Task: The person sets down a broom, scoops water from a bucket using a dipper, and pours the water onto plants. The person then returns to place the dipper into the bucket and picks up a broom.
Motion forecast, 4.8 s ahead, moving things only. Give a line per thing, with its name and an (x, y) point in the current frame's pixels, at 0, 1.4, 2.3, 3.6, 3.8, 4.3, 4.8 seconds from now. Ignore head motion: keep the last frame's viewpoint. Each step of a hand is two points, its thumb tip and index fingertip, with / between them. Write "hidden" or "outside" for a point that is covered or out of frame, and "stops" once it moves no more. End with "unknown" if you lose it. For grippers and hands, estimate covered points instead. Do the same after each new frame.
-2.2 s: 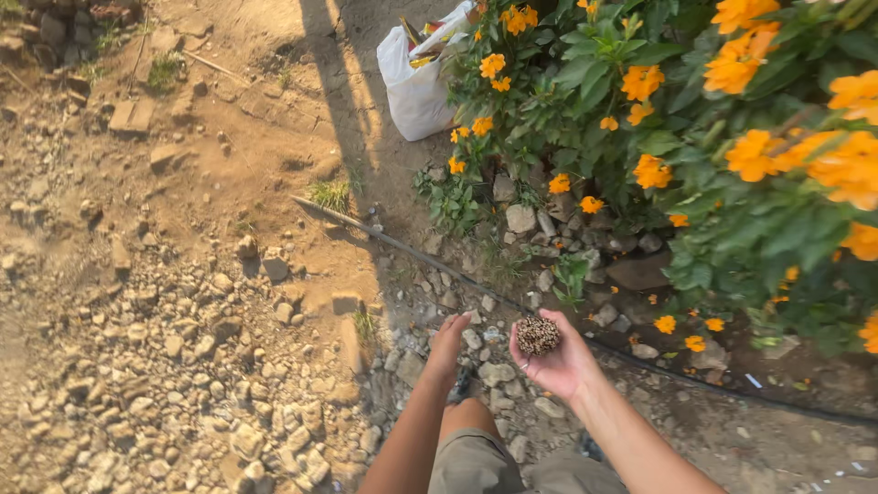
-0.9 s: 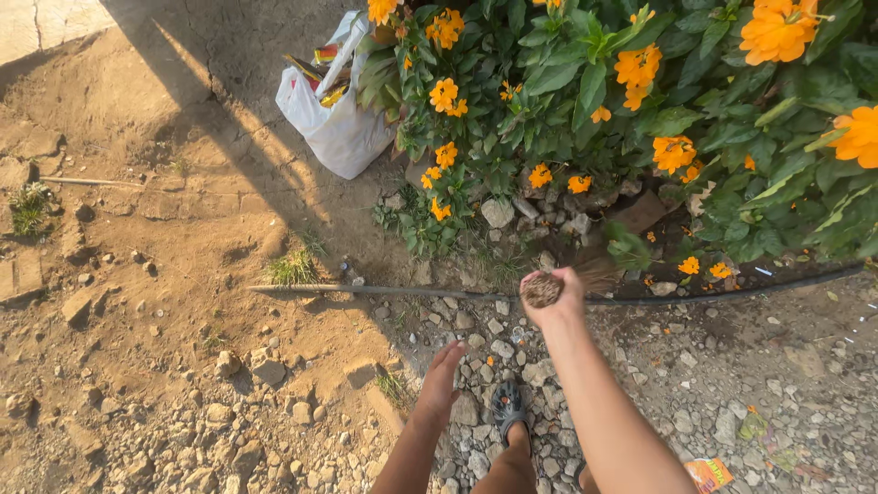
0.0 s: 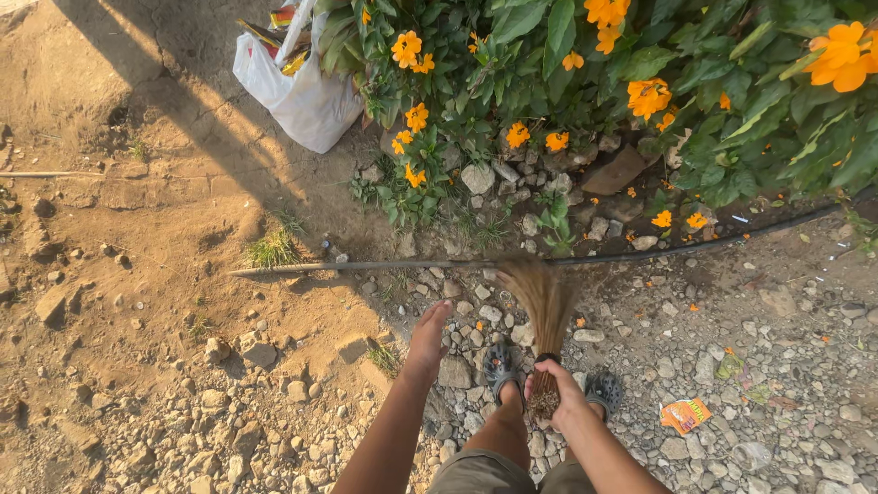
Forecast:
brown stick broom: (547, 329) (408, 255) (566, 300) (517, 390) (458, 401) (503, 440) (588, 398)
left hand: (446, 306)/(443, 302) (392, 316)/(401, 311) (473, 288)/(469, 285) (434, 320)/(431, 315) (427, 356)/(422, 348) (446, 433)/(442, 417) (471, 438)/(465, 418)
right hand: (538, 363)/(536, 368) (387, 272)/(387, 277) (561, 326)/(556, 329) (498, 423)/(495, 433) (462, 432)/(463, 439) (514, 479)/(513, 488) (595, 429)/(592, 427)

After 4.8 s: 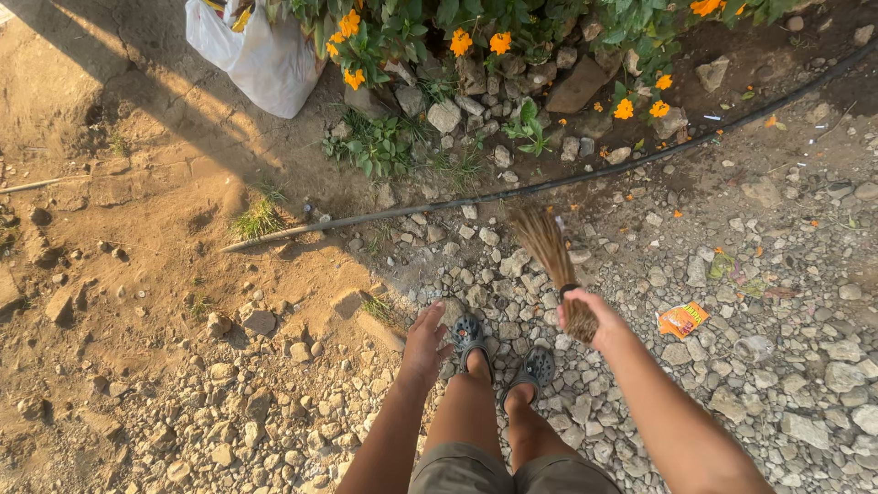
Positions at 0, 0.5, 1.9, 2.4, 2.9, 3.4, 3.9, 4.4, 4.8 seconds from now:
brown stick broom: (558, 270) (588, 347) (605, 394) (622, 379) (624, 283) (726, 205) (649, 126) (668, 121) (689, 118)
left hand: (439, 306)/(438, 302) (453, 304)/(455, 298) (533, 311)/(526, 302) (574, 304)/(564, 295) (571, 254)/(567, 253) (551, 147)/(540, 156) (542, 106)/(529, 125) (569, 101)/(553, 116) (629, 102)/(610, 116)
right hand: (567, 295)/(567, 298) (593, 382)/(591, 389) (612, 427)/(608, 435) (618, 413)/(612, 421) (613, 324)/(608, 332) (648, 209)/(645, 213) (619, 138)/(613, 148) (656, 146)/(648, 155) (709, 127)/(706, 138)

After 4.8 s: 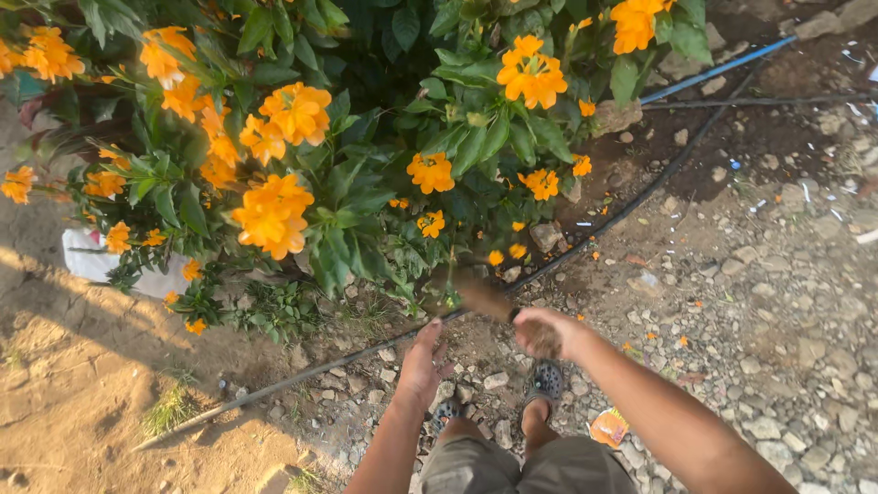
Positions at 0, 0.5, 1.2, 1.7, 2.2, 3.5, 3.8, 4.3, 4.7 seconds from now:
brown stick broom: (505, 310) (570, 293) (572, 287) (553, 264) (569, 256) (600, 220) (592, 231) (600, 215) (625, 231)
left hand: (435, 325)/(435, 321) (457, 318)/(454, 318) (467, 313)/(461, 315) (484, 300)/(476, 301) (486, 300)/(478, 302) (492, 293)/(487, 295) (490, 300)/(484, 300) (495, 293)/(486, 297) (485, 298)/(477, 303)
right hand: (522, 319)/(524, 327) (582, 317)/(575, 321) (564, 303)/(561, 307) (552, 280)/(552, 285) (560, 272)/(557, 279) (608, 224)/(604, 234) (604, 244)/(595, 248) (609, 212)/(601, 221) (627, 244)/(615, 251)

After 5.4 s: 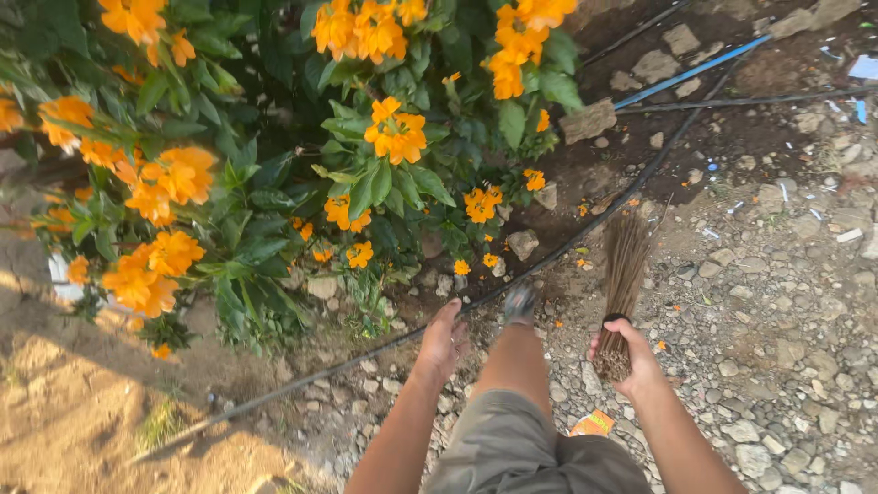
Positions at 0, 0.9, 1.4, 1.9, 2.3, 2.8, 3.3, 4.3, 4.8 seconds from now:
brown stick broom: (620, 295) (586, 299) (560, 290) (519, 302) (543, 306) (489, 375) (416, 457) (533, 386) (528, 432)
left hand: (455, 304)/(456, 300) (446, 284)/(443, 277) (416, 326)/(413, 323) (406, 344)/(405, 343) (395, 361)/(397, 356) (382, 388)/(383, 381) (355, 433)/(360, 423) outside/(328, 483) (356, 485)/(359, 471)
right hand: (608, 322)/(604, 325) (605, 331)/(600, 326) (548, 326)/(548, 332) (537, 319)/(531, 325) (545, 327)/(540, 330) (458, 405)/(457, 409) (418, 482)/(425, 487) (556, 394)/(547, 398) (544, 446)/(540, 447)

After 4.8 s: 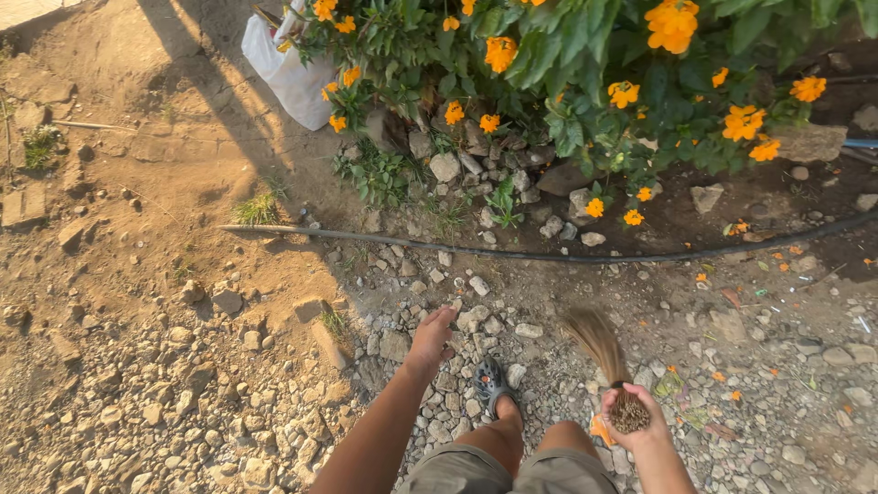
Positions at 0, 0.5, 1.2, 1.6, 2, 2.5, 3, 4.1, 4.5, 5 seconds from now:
brown stick broom: (612, 365) (661, 401) outside outside outside outside (796, 428) (852, 304) outside outside
orange snack wrapper: (602, 429) (602, 429) (602, 429) outside outside stops
left hand: (452, 310)/(449, 307) (503, 355)/(500, 349) (574, 439)/(558, 421) (592, 463)/(575, 442) (615, 472)/(594, 447) (638, 445)/(619, 424) (668, 336)/(650, 328) (757, 227)/(713, 234) (798, 219)/(753, 225) (847, 210)/(804, 219)
right hand: (624, 382)/(615, 384) (686, 433)/(673, 434) outside outside outside outside (745, 451)/(740, 454) (838, 328)/(831, 334) outside outside

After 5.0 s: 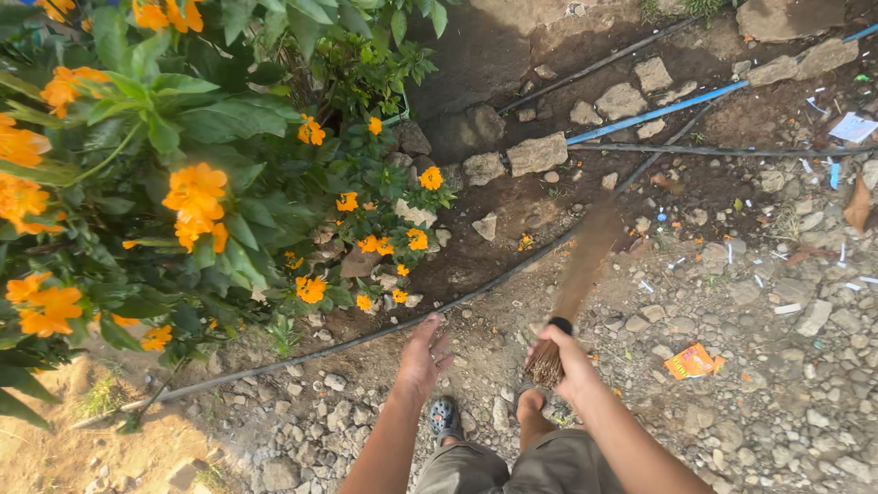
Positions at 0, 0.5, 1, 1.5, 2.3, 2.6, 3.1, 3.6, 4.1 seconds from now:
brown stick broom: (572, 292) (580, 298) (577, 317) (527, 375) (629, 296) (719, 301) (723, 327) outside (632, 466)
left hand: (432, 317)/(435, 315) (435, 308)/(434, 306) (450, 305)/(450, 300) (473, 299)/(472, 296) (512, 289)/(508, 286) (519, 283)/(514, 279) (549, 277)/(546, 276) (550, 275)/(546, 277) (549, 296)/(547, 300)
right hand: (543, 332)/(544, 333) (524, 336)/(525, 340) (599, 334)/(599, 341) (536, 399)/(533, 404) (647, 320)/(640, 325) (648, 333)/(651, 333) (673, 370)/(662, 368) (581, 493)/(572, 482) outside/(607, 484)

